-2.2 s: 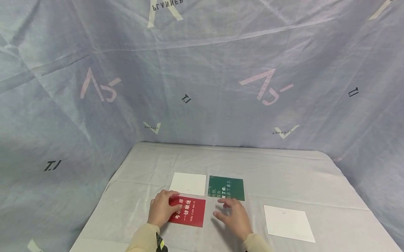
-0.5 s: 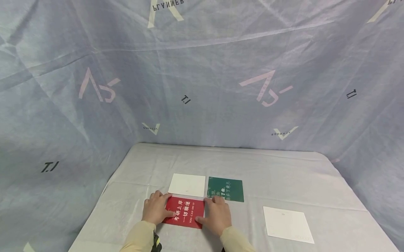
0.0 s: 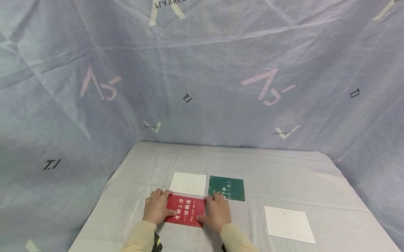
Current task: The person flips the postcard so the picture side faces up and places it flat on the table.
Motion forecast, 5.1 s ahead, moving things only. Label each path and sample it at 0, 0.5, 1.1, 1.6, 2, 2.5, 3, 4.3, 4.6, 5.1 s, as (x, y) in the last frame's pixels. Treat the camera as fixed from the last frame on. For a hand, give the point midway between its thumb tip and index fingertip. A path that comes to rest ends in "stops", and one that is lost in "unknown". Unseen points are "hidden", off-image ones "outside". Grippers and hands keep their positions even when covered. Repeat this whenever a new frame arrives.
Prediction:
red postcard with white back: (186, 211) (186, 210) (185, 209) (186, 210) (186, 209) (186, 209) (187, 209) (194, 206) (198, 205) (202, 203)
left hand: (174, 204) (172, 207) (172, 207) (171, 207) (171, 207) (172, 207) (173, 205) (179, 204) (183, 203) (187, 201)
right hand: (201, 209) (201, 209) (202, 213) (201, 217) (201, 217) (201, 216) (203, 218) (212, 214) (215, 213) (219, 211)

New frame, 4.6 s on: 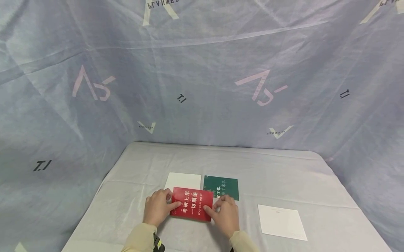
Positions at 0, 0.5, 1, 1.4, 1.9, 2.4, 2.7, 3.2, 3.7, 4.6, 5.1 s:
red postcard with white back: (192, 204) (196, 202) (203, 202) (207, 202) (212, 201) (216, 199) (218, 198) (221, 198) (224, 199) (226, 201) (228, 201)
left hand: (177, 203) (181, 201) (187, 201) (190, 200) (195, 200) (198, 199) (200, 199) (203, 198) (206, 199) (203, 197) (210, 197)
right hand: (209, 212) (213, 210) (220, 210) (224, 210) (229, 209) (234, 209) (236, 206) (243, 203) (246, 201) (248, 201) (250, 202)

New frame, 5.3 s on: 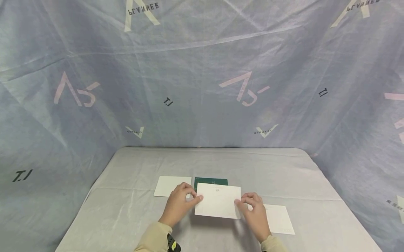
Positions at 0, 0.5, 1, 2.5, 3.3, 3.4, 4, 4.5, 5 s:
red postcard with white back: (218, 201) (222, 202) (226, 206) (228, 216) (227, 218) stops
left hand: (200, 199) (203, 202) (208, 206) (210, 217) (209, 219) (209, 219) (207, 218) (204, 210) (204, 204)
right hand: (237, 202) (240, 203) (245, 209) (247, 219) (246, 221) (246, 221) (245, 220) (243, 214) (241, 209)

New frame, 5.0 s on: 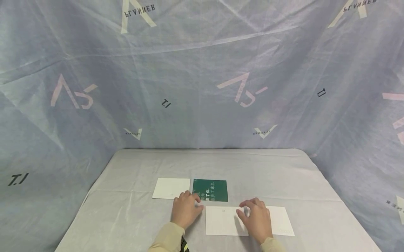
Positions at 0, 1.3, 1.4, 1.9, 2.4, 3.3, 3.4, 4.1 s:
left hand: (202, 206) (196, 194) stops
right hand: (239, 211) (234, 196) (234, 196) (232, 194) (228, 192) stops

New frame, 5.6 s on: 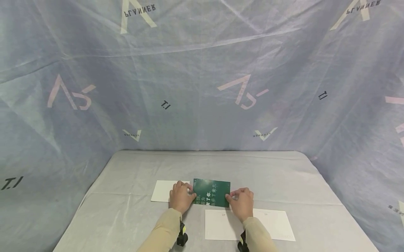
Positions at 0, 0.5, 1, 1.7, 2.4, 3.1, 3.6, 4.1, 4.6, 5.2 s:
green postcard with white back: (211, 193) (214, 190) (217, 188) (222, 187) (225, 189) (223, 192) (223, 192) (225, 190) (229, 189) (234, 189)
left hand: (195, 194) (197, 191) (199, 189) (204, 188) (206, 189) (203, 189) (206, 187) (209, 188) (212, 188) (217, 189)
right hand: (229, 198) (232, 196) (235, 194) (239, 192) (245, 190) (243, 190) (243, 190) (244, 190) (247, 189) (253, 188)

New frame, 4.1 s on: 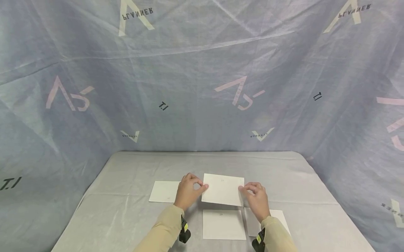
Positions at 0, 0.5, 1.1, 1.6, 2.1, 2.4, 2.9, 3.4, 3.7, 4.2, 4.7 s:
green postcard with white back: (223, 190) (227, 189) (231, 189) (235, 190) (241, 189) (243, 188) (247, 189) (252, 190) (255, 191) (258, 192) (260, 193)
left hand: (206, 188) (209, 187) (214, 189) (218, 189) (223, 189) (225, 189) (230, 190) (234, 192) (237, 193) (240, 194) (242, 196)
right hand: (241, 190) (245, 189) (250, 188) (254, 188) (259, 187) (263, 187) (267, 188) (272, 190) (275, 191) (278, 192) (279, 193)

